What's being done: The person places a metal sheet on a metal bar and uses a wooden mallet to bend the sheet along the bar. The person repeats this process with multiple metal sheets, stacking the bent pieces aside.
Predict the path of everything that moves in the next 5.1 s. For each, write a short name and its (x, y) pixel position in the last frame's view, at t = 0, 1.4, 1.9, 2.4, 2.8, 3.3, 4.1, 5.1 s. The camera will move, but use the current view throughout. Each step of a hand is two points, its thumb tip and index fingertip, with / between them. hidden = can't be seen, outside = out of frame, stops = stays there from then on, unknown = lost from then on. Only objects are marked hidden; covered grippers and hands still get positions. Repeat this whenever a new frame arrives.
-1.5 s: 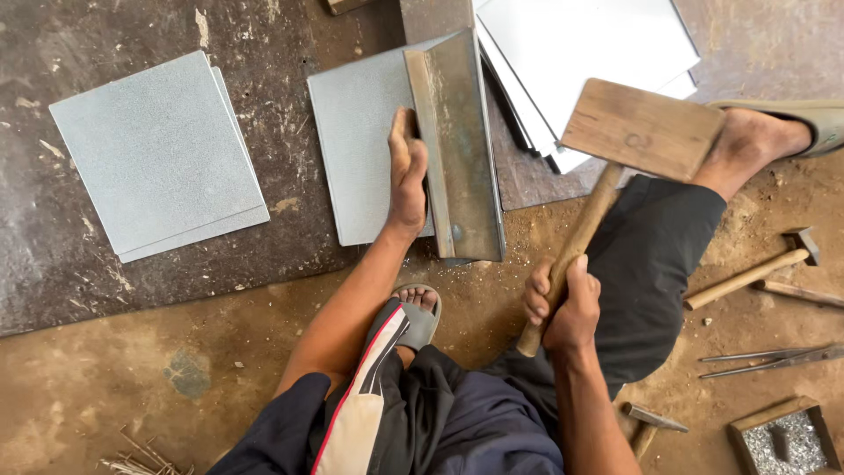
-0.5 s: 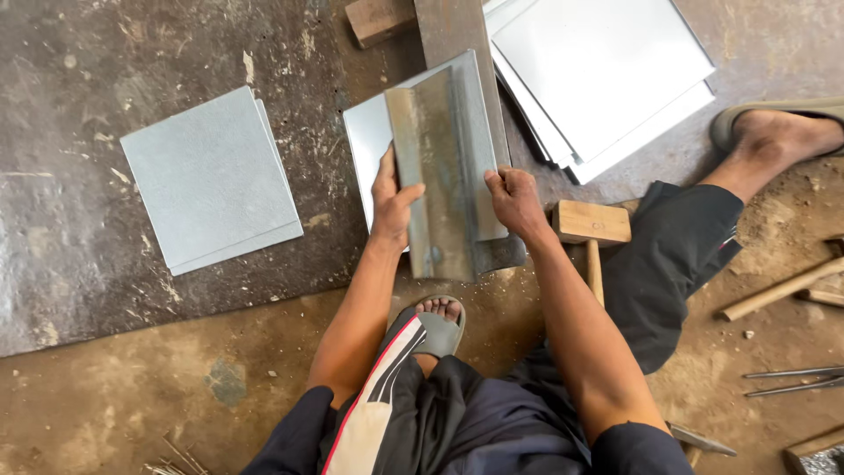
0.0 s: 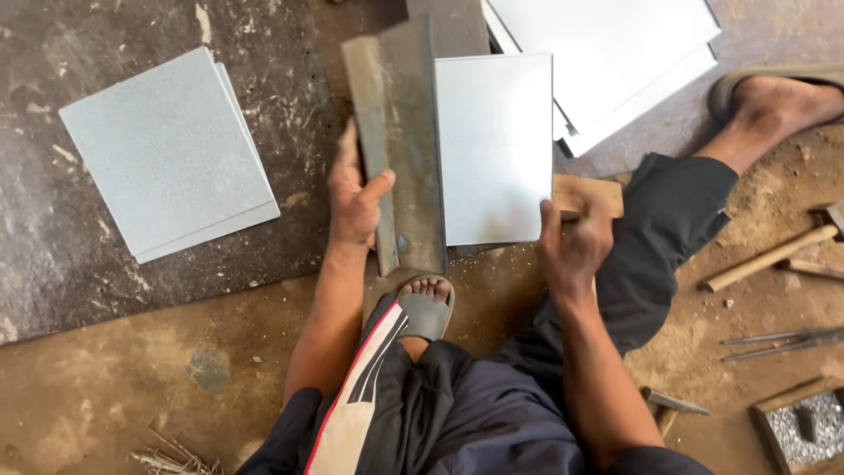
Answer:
wooden mallet: (588, 211) (581, 210) (590, 185) (537, 79) (530, 69) (597, 118) (560, 237) (544, 237)
steel angle bar: (398, 148) (470, 171) (470, 166) (472, 164) (470, 164) (471, 166) (472, 177) (477, 177)
square metal sheet: (462, 150) (397, 155) (394, 149) (398, 150) (394, 149) (400, 142) (396, 149) (394, 148)
left hand: (389, 176)/(363, 114) (483, 162)/(499, 136) (472, 141)/(494, 134) (479, 150)/(497, 134) (478, 148)/(494, 133) (488, 184)/(504, 136) (478, 187)/(495, 142) (481, 181)/(498, 138)
right hand: (541, 198)/(547, 201) (558, 215)/(569, 223) (570, 220)/(579, 219) (538, 163)/(527, 200) (532, 152)/(528, 190) (568, 212)/(550, 241) (544, 314)/(530, 343) (538, 313)/(534, 332)

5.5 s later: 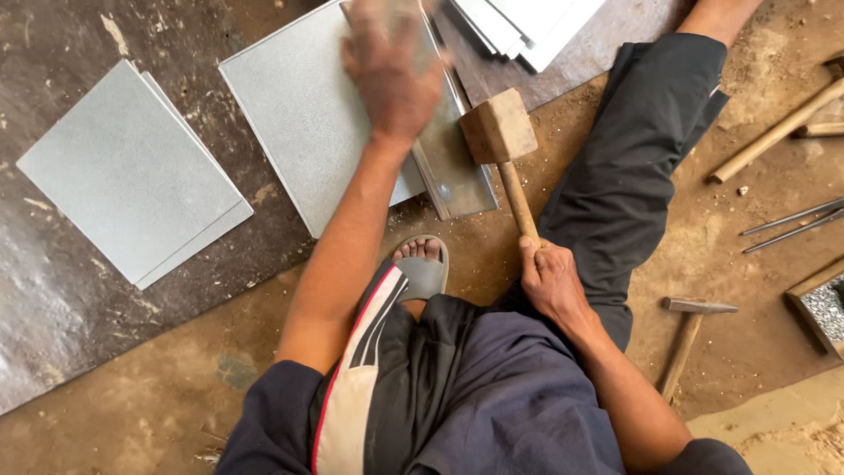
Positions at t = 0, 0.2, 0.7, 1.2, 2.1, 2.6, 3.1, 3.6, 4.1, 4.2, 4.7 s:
wooden mallet: (504, 156) (526, 130) (501, 59) (478, 3) (506, 90) (558, 91) (446, 147) (553, 107) stops
steel angle bar: (429, 106) (427, 106) (429, 105) (428, 100) (429, 105) (422, 100) (381, 121) (274, 201) (289, 297) stops
square metal sheet: (340, 111) (339, 113) (343, 111) (344, 107) (338, 113) (344, 108) (351, 102) (362, 106) (316, 106) (277, 119) (156, 177)
left hand: (433, 68)/(416, 20) (383, 54)/(331, 3) (391, 60)/(337, 11) (389, 56)/(336, 11) (386, 58)/(335, 14) (376, 57)/(321, 12) (329, 126)/(319, 80) (277, 219)/(230, 185) (343, 237)/(296, 212) (346, 213)/(306, 192) (185, 222)/(184, 222)
right hand: (524, 239)/(530, 262) (536, 225)/(529, 258) (519, 156)/(514, 196) (496, 111)/(505, 154) (521, 181)/(525, 208) (557, 184)/(543, 223) (499, 216)/(508, 260) (527, 166)/(540, 152) (406, 164)/(389, 131) (362, 204)/(341, 172) (512, 167)/(505, 164)

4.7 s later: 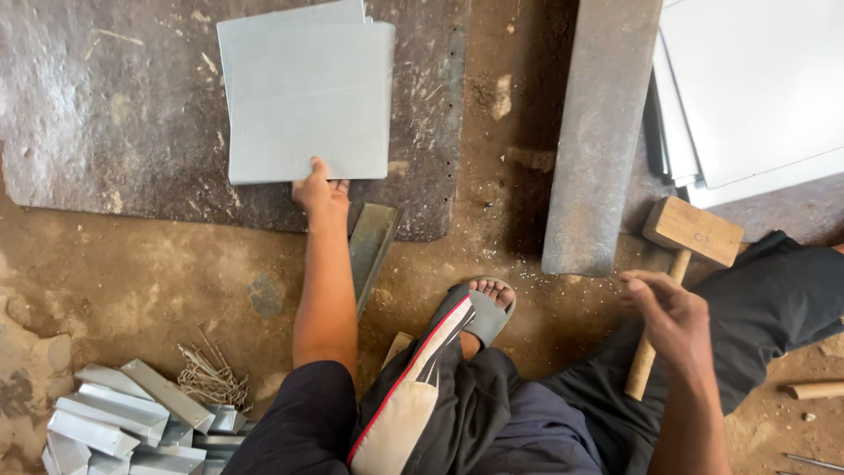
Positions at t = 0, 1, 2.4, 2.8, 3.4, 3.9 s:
steel angle bar: (368, 257) (368, 257) (381, 275) (359, 264) (337, 245) (575, 172)
square metal sheet: (758, 79) outside (534, 139) (538, 142) (547, 144) (538, 138)
left hand: (314, 153)/(311, 152) (357, 148)/(343, 134) (395, 256)/(381, 225) (376, 277)/(365, 262) (330, 235)/(318, 233) (555, 139)/(539, 72)
right hand: (632, 281)/(624, 273) (835, 129)/(834, 143) (607, 196)/(625, 166) (611, 191)/(612, 169) (611, 188)/(605, 175) (609, 189)/(600, 181)

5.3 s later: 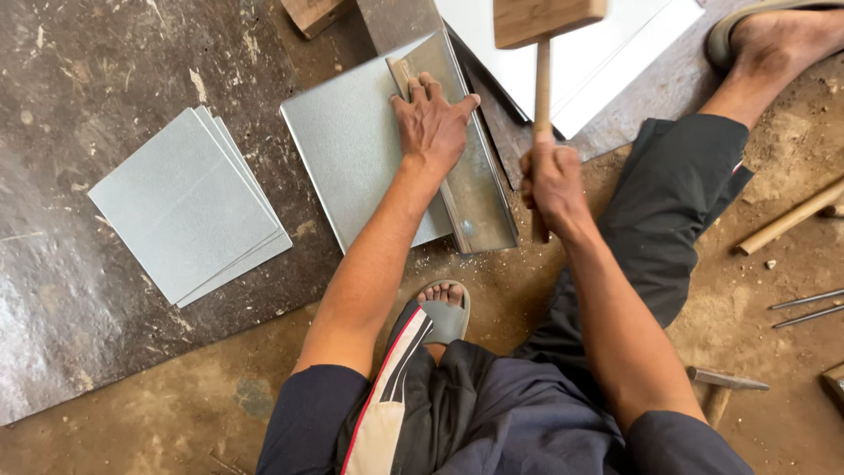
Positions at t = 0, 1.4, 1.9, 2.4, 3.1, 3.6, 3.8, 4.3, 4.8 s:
wooden mallet: (545, 45) (501, 77) (479, 64) (481, 70) (563, 173) (554, 216) (556, 218) (562, 187) (534, 138)
steel angle bar: (455, 145) (454, 144) (455, 144) (455, 147) (463, 167) (465, 173) (465, 175) (466, 165) (465, 159)
square metal sheet: (385, 142) (386, 143) (385, 145) (384, 148) (376, 161) (377, 161) (377, 161) (377, 159) (378, 154)
left hand: (456, 115)/(473, 96) (474, 162)/(478, 104) (473, 163)/(476, 102) (431, 114)/(393, 66) (420, 126)/(385, 89) unknown
right hand: (538, 137)/(526, 172) (521, 158)/(523, 193) (507, 142)/(520, 176) (508, 141)/(519, 182) (556, 259)/(552, 282) (553, 291)/(552, 315) (552, 295)/(553, 316) (549, 267)/(550, 290) (541, 225)/(548, 254)

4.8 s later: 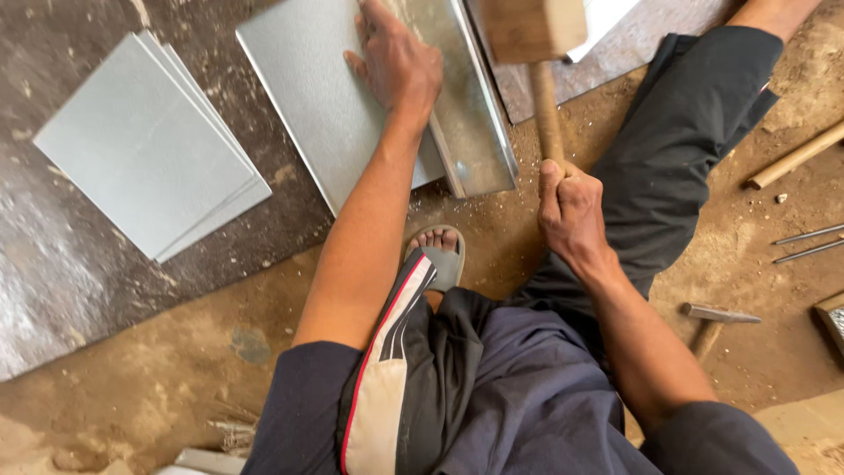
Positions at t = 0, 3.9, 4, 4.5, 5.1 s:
wooden mallet: (539, 55) (634, 96) (661, 89) (593, 107) (600, 112)
steel angle bar: (459, 86) hidden (471, 43) (445, 39) (279, 199)
square metal sheet: (359, 82) hidden (399, 72) stops
right hand: (544, 159)/(551, 192) (619, 186)/(586, 236) (624, 179)/(590, 226) (576, 187)/(579, 217) (518, 61)/(508, 69)

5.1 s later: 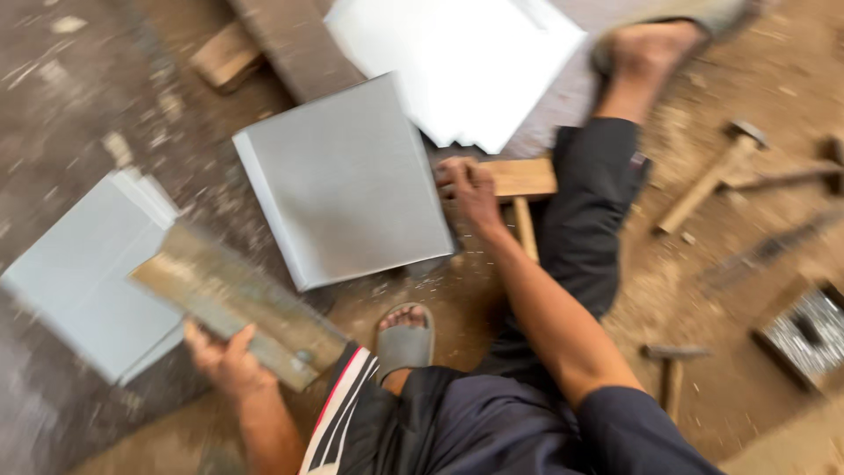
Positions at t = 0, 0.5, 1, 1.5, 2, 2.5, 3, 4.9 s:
wooden mallet: (520, 193) (520, 193) (520, 193) (520, 193) (520, 193) (520, 193) (520, 193) (493, 207)
steel angle bar: (244, 306) (249, 276) (262, 277) (489, 184) (513, 172) (395, 211) (402, 216) hidden
square metal sheet: (346, 185) (285, 207) (282, 212) (288, 212) (233, 191) (359, 199) (353, 199) hidden
left hand: (251, 328)/(194, 297) (257, 306)/(199, 280) (261, 316)/(226, 290) (322, 268)/(331, 275) (180, 275)/(190, 278) (289, 218)/(256, 207) (369, 195)/(318, 153) unknown
right hand: (445, 163)/(439, 169) (350, 205)/(374, 209) (326, 296)/(329, 269) (509, 237)/(502, 221) (527, 243)/(523, 225) (438, 244)/(449, 250) (448, 197)/(451, 175) (499, 275)/(498, 297)

